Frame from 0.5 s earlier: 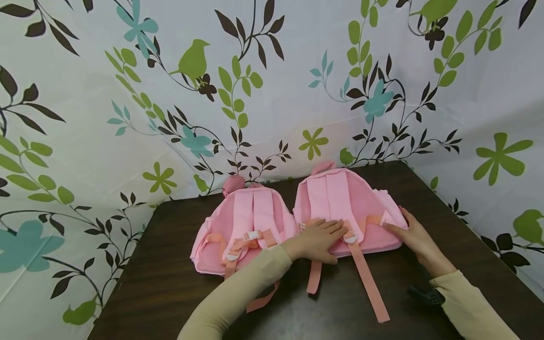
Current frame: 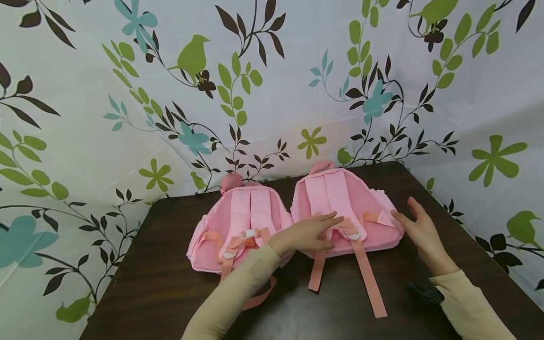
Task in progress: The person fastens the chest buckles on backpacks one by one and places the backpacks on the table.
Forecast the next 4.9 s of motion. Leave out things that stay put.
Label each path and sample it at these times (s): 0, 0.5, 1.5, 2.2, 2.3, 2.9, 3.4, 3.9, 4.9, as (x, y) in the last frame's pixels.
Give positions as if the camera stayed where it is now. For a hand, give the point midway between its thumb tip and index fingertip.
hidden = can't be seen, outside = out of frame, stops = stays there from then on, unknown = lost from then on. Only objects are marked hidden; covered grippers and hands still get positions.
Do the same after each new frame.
left hand: (339, 234) (319, 207) (309, 223) (311, 229) (312, 230) (311, 231) (310, 232) (308, 226) (315, 203)
right hand: (405, 204) (391, 184) (342, 216) (337, 228) (337, 229) (337, 231) (337, 231) (338, 225) (340, 201)

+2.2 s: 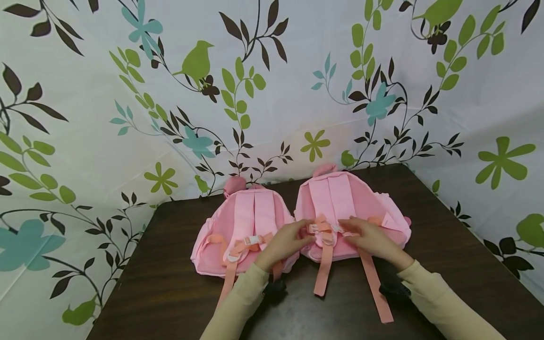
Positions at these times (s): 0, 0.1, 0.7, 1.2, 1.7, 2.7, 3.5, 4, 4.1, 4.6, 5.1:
left hand: (315, 232) (315, 233) (315, 234) (314, 235) (312, 229) (319, 206) (334, 192) (336, 198) (336, 198) (336, 201) (335, 204)
right hand: (341, 231) (341, 232) (341, 234) (341, 234) (342, 228) (344, 204) (349, 193) (350, 194) (350, 194) (347, 198) (348, 201)

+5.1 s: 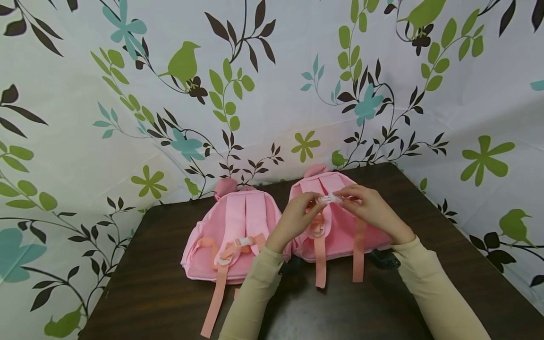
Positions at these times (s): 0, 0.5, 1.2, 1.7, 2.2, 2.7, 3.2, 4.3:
left hand: (325, 205) (327, 207) (328, 210) (325, 209) (325, 210) (326, 210) (328, 210) (333, 227)
right hand: (337, 201) (336, 205) (334, 208) (334, 208) (332, 208) (331, 209) (332, 209) (337, 221)

